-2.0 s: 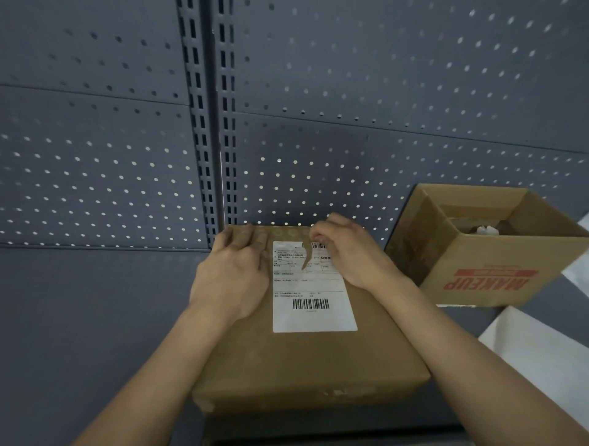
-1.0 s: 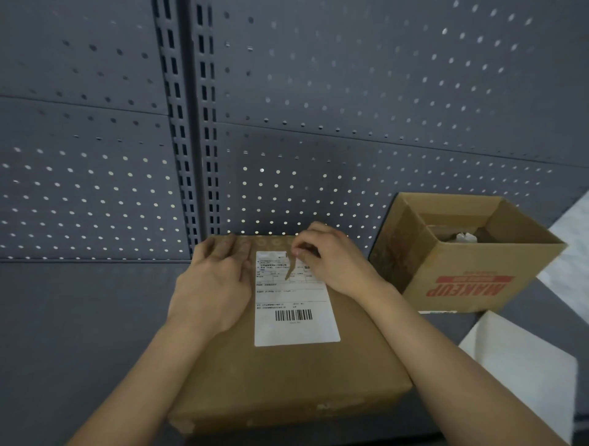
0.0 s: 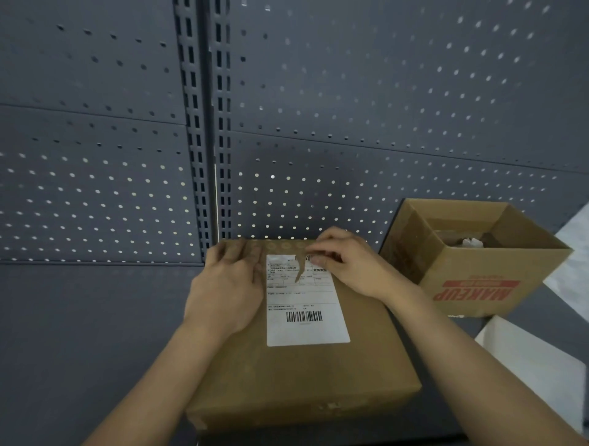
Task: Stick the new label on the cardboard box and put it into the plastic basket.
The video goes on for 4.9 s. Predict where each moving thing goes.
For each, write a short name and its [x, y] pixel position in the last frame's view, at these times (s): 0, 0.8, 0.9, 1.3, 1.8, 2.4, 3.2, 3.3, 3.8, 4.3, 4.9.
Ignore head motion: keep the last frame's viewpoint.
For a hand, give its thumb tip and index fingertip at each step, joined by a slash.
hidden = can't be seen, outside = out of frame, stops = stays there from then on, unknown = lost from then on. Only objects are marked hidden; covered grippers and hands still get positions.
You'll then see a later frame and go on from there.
crumpled white label scraps: [318, 269] [316, 271] [316, 269] [319, 269] [321, 270] [329, 275] [347, 280] [339, 281] [343, 289] [338, 297] [338, 306]
left hand: [255, 260]/[259, 239] [256, 259]/[258, 239] [256, 259]/[259, 240] [256, 259]/[259, 240] [257, 259]/[260, 242] [257, 259]/[259, 241] [258, 258]/[260, 248] [259, 258]/[258, 256] [277, 291]/[263, 258] [278, 290]/[261, 253] [269, 286]/[260, 254]
right hand: [314, 256]/[303, 244] [315, 253]/[310, 256] [313, 255]/[301, 241] [317, 258]/[312, 256] [323, 256]/[317, 257] [315, 280]/[312, 264] [325, 284]/[343, 278] [315, 292]/[336, 275] [320, 292]/[341, 295] [346, 285]/[325, 270] [339, 299]/[321, 282]

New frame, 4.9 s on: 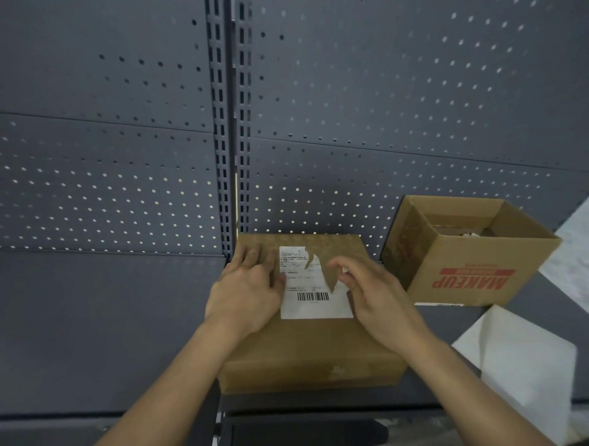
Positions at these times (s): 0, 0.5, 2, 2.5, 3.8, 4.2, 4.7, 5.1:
crumpled white label scraps: [341, 283] hidden [384, 322] [394, 324] [357, 301] [353, 295] [359, 293] [345, 277]
right hand: [343, 278]/[327, 263] [366, 267]/[345, 251] [346, 318]/[361, 316] [347, 308]/[341, 310] [338, 309]/[335, 310] [330, 302]/[336, 306] [335, 297]/[327, 292] [324, 300]/[326, 300]

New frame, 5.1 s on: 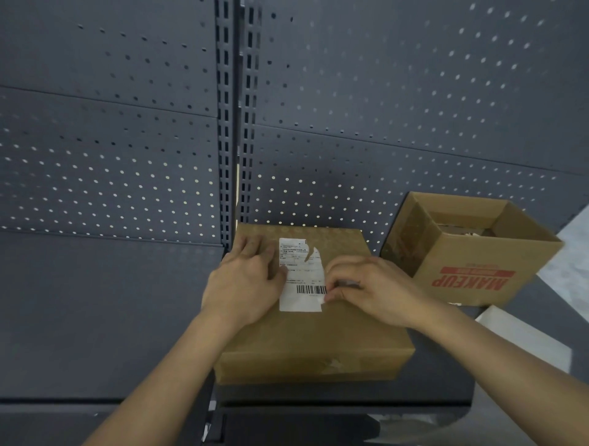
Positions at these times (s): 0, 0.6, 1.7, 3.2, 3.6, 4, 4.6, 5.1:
crumpled white label scraps: [346, 272] [330, 251] [353, 249] hidden hidden hidden [339, 238] [329, 241]
right hand: [324, 294]/[326, 294] [327, 231]/[327, 235] [345, 229]/[331, 232] [333, 248]/[330, 254] [337, 250]/[330, 255] [335, 247]/[328, 253] [332, 243]/[327, 248] [319, 247]/[318, 250]

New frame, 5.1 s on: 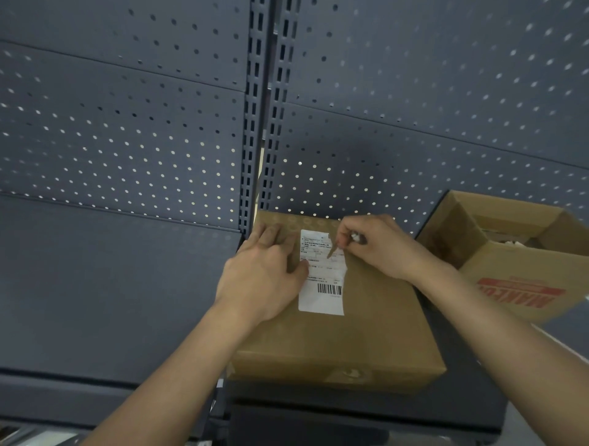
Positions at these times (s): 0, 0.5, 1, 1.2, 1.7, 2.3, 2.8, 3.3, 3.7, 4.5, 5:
crumpled white label scraps: [356, 237] [362, 236] [361, 245] [366, 241] [372, 247] [374, 264] [380, 253] [374, 253] [366, 247] [478, 214] [511, 210]
left hand: [306, 256]/[296, 226] [304, 256]/[296, 227] [305, 256]/[296, 230] [304, 256]/[294, 230] [304, 256]/[295, 231] [304, 257]/[295, 232] [304, 257]/[296, 230] [305, 257]/[296, 231] [305, 257]/[296, 231] [320, 261]/[308, 233] [324, 260]/[313, 231]
right hand: [344, 243]/[343, 247] [345, 240]/[337, 236] [343, 246]/[332, 247] [350, 238]/[334, 230] [352, 250]/[352, 254] [363, 251]/[359, 261] [367, 252]/[351, 243] [363, 252]/[341, 242] [359, 241]/[341, 231] [447, 201]/[449, 202] [543, 167]/[498, 205]

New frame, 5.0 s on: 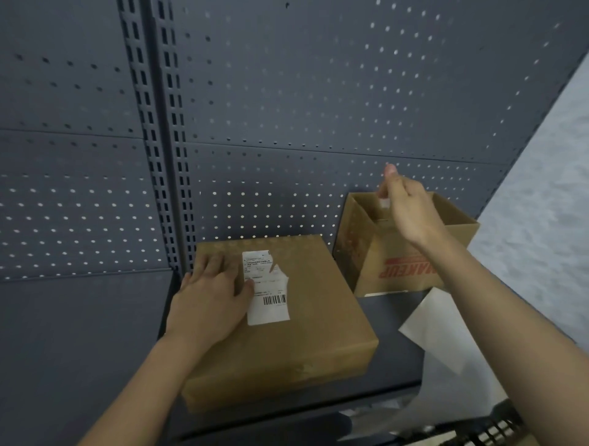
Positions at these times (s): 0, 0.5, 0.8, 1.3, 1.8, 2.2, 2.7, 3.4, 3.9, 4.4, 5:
crumpled white label scraps: [384, 202] [381, 210] [381, 214] [377, 215] [372, 208] hidden hidden hidden hidden hidden hidden
right hand: [392, 167]/[377, 200] [378, 202]/[386, 167] [384, 201]/[380, 200] [393, 207]/[378, 206] [384, 209]/[382, 208] [384, 196]/[381, 193] [304, 246]/[298, 242] [294, 265]/[298, 269] [303, 264]/[298, 269] [304, 262]/[299, 267] [290, 266]/[290, 264]

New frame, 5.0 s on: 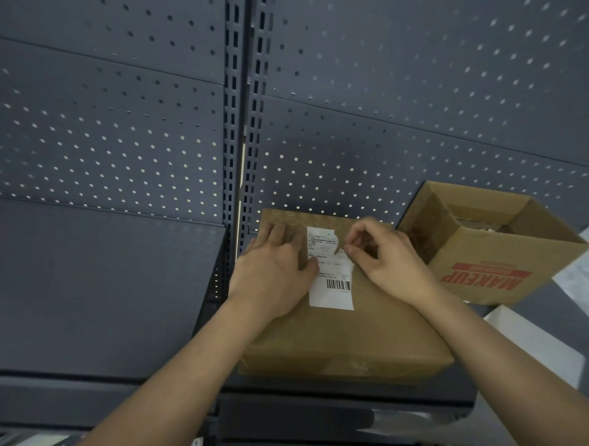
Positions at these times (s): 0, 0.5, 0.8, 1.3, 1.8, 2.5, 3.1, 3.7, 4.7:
torn white label strip with barcode: [345, 273] [345, 273] [344, 272] [344, 270] [344, 264] [345, 267] [356, 272] [362, 278] [373, 281]
left hand: [316, 255]/[301, 227] [315, 255]/[299, 227] [314, 254]/[300, 226] [315, 255]/[299, 227] [314, 254]/[299, 228] [312, 253]/[300, 224] [310, 251]/[300, 223] [309, 251]/[301, 225] [301, 246]/[297, 240]
right hand: [349, 247]/[351, 246] [346, 249]/[344, 248] [347, 245]/[339, 244] [343, 249]/[341, 252] [344, 245]/[339, 243] [340, 248]/[342, 260] [354, 243]/[361, 262] [367, 243]/[371, 264] [343, 289]/[354, 293]

